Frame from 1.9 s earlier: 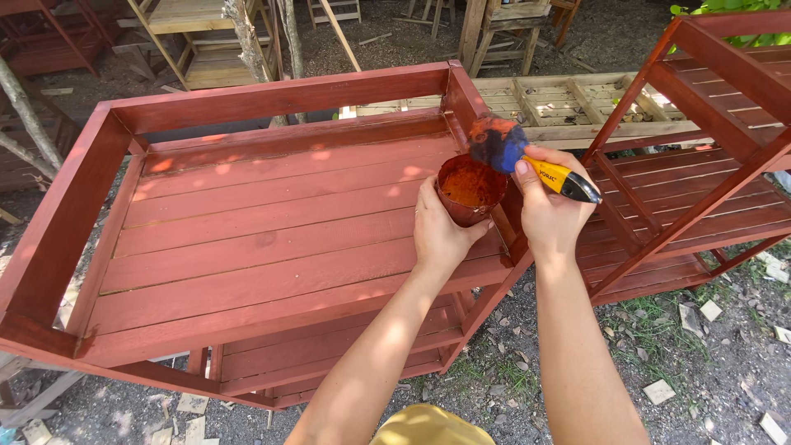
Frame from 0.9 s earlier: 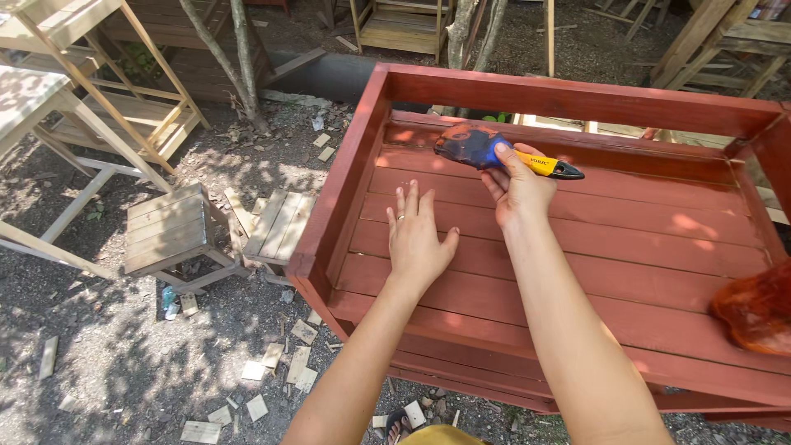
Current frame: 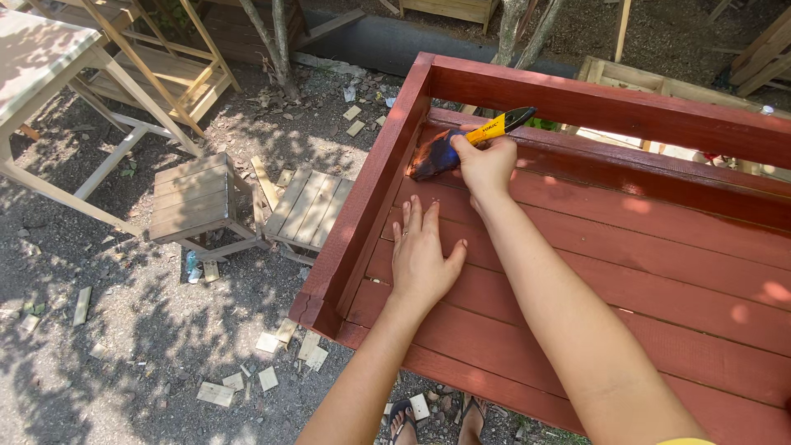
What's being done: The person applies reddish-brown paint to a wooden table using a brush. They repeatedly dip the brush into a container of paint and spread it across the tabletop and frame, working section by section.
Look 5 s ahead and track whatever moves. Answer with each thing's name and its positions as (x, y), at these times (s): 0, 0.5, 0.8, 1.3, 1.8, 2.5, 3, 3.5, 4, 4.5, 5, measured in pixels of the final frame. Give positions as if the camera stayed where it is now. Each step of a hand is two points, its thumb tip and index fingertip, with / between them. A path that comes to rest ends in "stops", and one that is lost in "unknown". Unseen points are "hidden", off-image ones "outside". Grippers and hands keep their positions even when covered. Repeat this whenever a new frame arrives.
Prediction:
paintbrush with yellow and black handle: (470, 140) (478, 133) (479, 131) (497, 131) (577, 174) outside (777, 265) (790, 268) (766, 265) (664, 249) (683, 246)
left hand: (462, 244)/(429, 201) (451, 237)/(418, 201) (454, 237)/(422, 200) (456, 234)/(424, 198) (493, 246)/(462, 206) (622, 306)/(602, 247) (656, 313)/(642, 253) (648, 304)/(639, 241) (645, 295)/(640, 231) (550, 268)/(533, 210) (503, 258)/(488, 209)
right hand: (456, 139)/(463, 130) (464, 131)/(473, 120) (468, 126)/(477, 118) (481, 129)/(492, 118) (563, 169)/(574, 162) (772, 244)/outside outside outside (763, 275)/(785, 246) (652, 257)/(669, 229) (662, 234)/(677, 219)

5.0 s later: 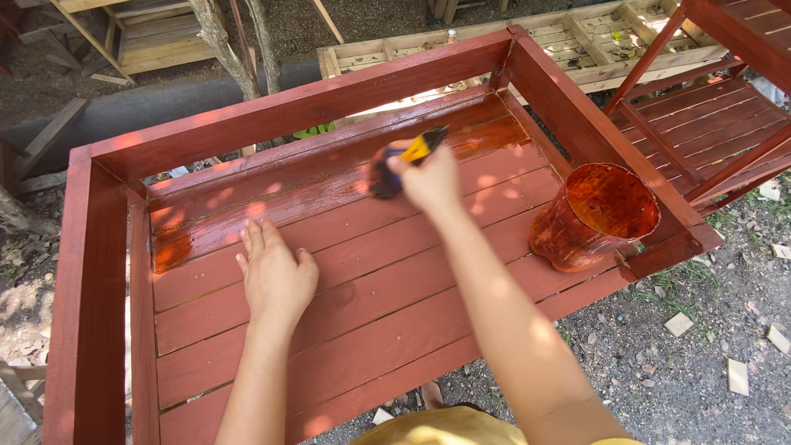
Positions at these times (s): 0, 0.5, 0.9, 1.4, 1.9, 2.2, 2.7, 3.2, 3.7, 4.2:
paintbrush with yellow and black handle: (407, 158) (454, 147) (479, 130) (294, 186) (209, 182) (351, 145) (283, 170) (394, 131) (206, 186) (305, 142)
left hand: (298, 252)/(258, 221) (327, 245)/(294, 209) (316, 246)/(283, 210) (266, 281)/(222, 251) (223, 307)/(170, 286) (264, 271)/(217, 244) (255, 277)/(209, 253) (247, 266)/(202, 243) (228, 281)/(177, 264) (234, 256)/(187, 238)
right hand: (389, 159)/(391, 142) (453, 157)/(447, 134) (474, 137)/(472, 108) (296, 197)/(291, 175) (189, 180)/(192, 171) (339, 142)/(344, 137) (270, 173)/(271, 161) (382, 142)/(377, 123) (202, 199)/(191, 179) (300, 155)/(290, 135)

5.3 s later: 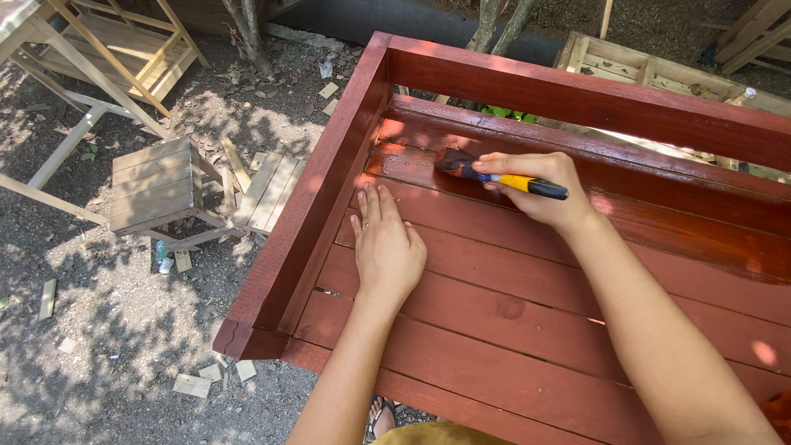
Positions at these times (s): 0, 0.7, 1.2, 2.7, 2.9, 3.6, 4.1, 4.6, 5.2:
paintbrush with yellow and black handle: (494, 177) (450, 136) (423, 140) (482, 183) (397, 166) (432, 193) (445, 167) (546, 217) (771, 290)
left hand: (404, 227)/(375, 186) (394, 241)/(364, 201) (389, 252)/(359, 209) (372, 256)/(352, 218) (372, 258)/(350, 218) (368, 257)/(341, 217) (368, 256)/(340, 215) (387, 265)/(367, 224) (477, 290)/(476, 244)
right hand: (489, 183)/(476, 163) (437, 132)/(449, 128) (416, 136)/(431, 131) (467, 177)/(478, 170) (385, 163)/(398, 150) (422, 190)/(433, 176) (428, 155)/(439, 147) (529, 209)/(536, 204) (767, 288)/(789, 283)

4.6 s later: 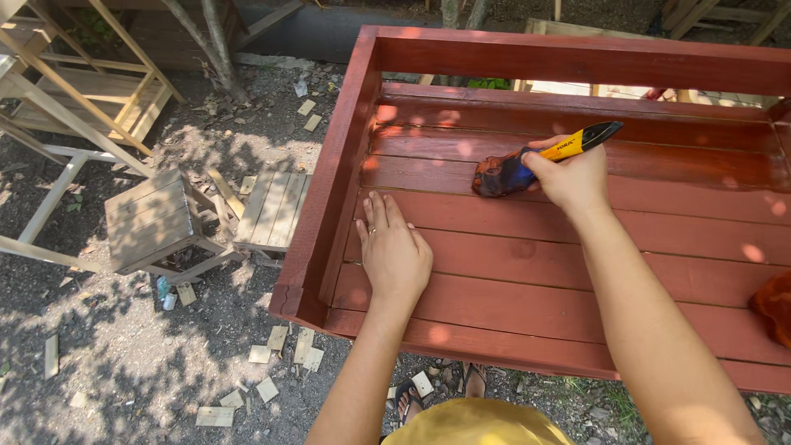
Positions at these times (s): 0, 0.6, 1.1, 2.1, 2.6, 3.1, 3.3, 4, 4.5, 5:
paintbrush with yellow and black handle: (541, 158) (742, 184) (572, 165) (663, 183) (440, 152) (446, 139) (541, 151) (756, 168) outside outside
cut plastic bottle paint container: (774, 309) (774, 309) (774, 309) (774, 309) (774, 309) (774, 309) (774, 309) (774, 309) outside outside
left hand: (408, 227)/(383, 195) (493, 234)/(485, 194) (466, 229)/(447, 194) (472, 234)/(455, 195) (416, 234)/(389, 200) (394, 240)/(372, 206) (429, 235)/(409, 197) (747, 367)/(694, 242) outside (773, 352)/(738, 248)
right hand: (525, 154)/(531, 149) (739, 183)/(756, 174) (558, 172)/(570, 174) (641, 181)/(658, 175) (422, 160)/(444, 157) (431, 135)/(445, 126) (526, 151)/(539, 148) (738, 170)/outside outside (767, 272)/outside

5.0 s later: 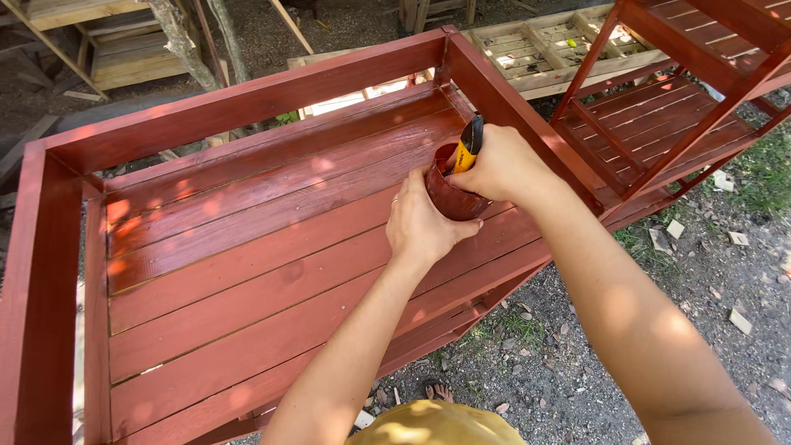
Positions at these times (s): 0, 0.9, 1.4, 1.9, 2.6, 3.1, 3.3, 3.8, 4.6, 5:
paintbrush with yellow and black handle: (465, 155) (473, 120) (472, 114) (469, 104) (462, 114) (464, 127) (411, 147) (269, 178) (406, 133) (335, 167)
cut plastic bottle paint container: (455, 185) (389, 170) (383, 166) (376, 165) (320, 190) (337, 185) (305, 195) (185, 244) (213, 220) (226, 212)
left hand: (477, 229)/(428, 171) (413, 206)/(358, 162) (409, 204)/(350, 157) (402, 201)/(342, 155) (354, 221)/(279, 188) (370, 218)/(295, 182) (344, 224)/(265, 189) (237, 258)/(141, 252) (263, 236)/(176, 224) (275, 226)/(185, 213)
right hand: (447, 179)/(461, 156) (462, 133)/(467, 118) (457, 121)/(464, 107) (461, 116)/(471, 105) (444, 116)/(455, 110) (458, 131)/(459, 124) (398, 150)/(403, 145) (250, 180)/(259, 175) (400, 143)/(396, 129) (339, 178)/(328, 161)

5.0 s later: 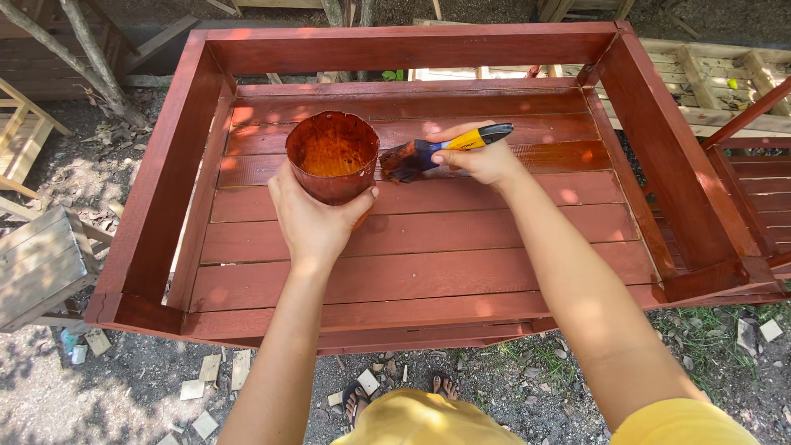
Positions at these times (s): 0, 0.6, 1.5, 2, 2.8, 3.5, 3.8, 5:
paintbrush with yellow and black handle: (442, 150) (459, 159) (455, 130) (278, 127) (398, 123) (597, 135) (593, 115) (289, 152)
cut plastic bottle paint container: (334, 162) (346, 152) (272, 165) (213, 208) (270, 195) (400, 173) (398, 179) (221, 257)
left hand: (373, 191)/(300, 152) (387, 184)/(318, 145) (317, 193)/(238, 160) (263, 222)/(190, 203) (314, 215)/(249, 185) (433, 205)/(385, 159) (432, 213)/(385, 163) (270, 282)/(193, 245)
right hand: (442, 162)/(438, 142) (457, 176)/(446, 155) (443, 126)/(448, 125) (261, 127)/(271, 130) (389, 120)/(410, 112) (587, 139)/(618, 128) (596, 141)/(610, 135) (271, 155)/(278, 155)

